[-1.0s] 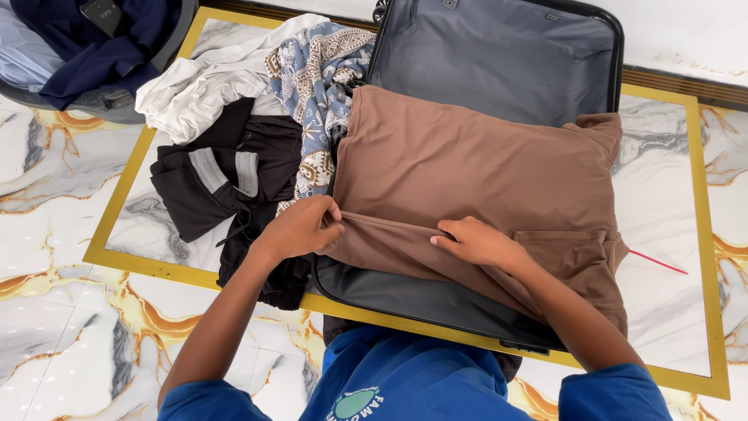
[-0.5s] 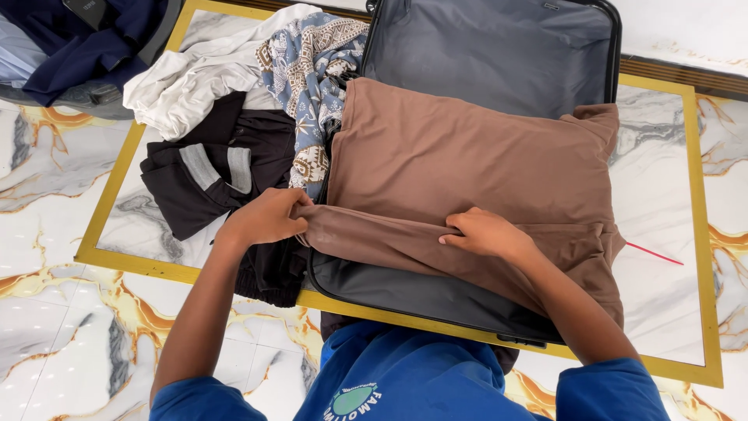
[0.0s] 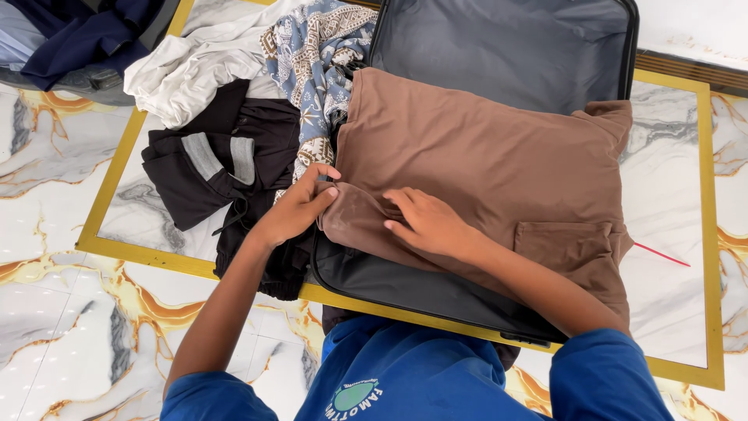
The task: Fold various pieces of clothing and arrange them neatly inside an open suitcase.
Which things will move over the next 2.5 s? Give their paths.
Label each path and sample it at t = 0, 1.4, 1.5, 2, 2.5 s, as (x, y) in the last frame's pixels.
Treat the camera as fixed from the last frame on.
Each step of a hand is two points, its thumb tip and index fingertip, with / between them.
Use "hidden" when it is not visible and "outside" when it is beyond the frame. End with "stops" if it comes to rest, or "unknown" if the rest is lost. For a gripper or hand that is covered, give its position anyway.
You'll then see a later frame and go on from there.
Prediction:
left hand: (336, 194)/(340, 177) (333, 233)/(320, 226) (335, 227)/(325, 221) (343, 210)/(341, 206) (317, 216)/(308, 213)
right hand: (388, 226)/(389, 201) (354, 208)/(352, 200) (349, 217)/(345, 199) (355, 226)/(327, 205) (337, 214)/(343, 203)

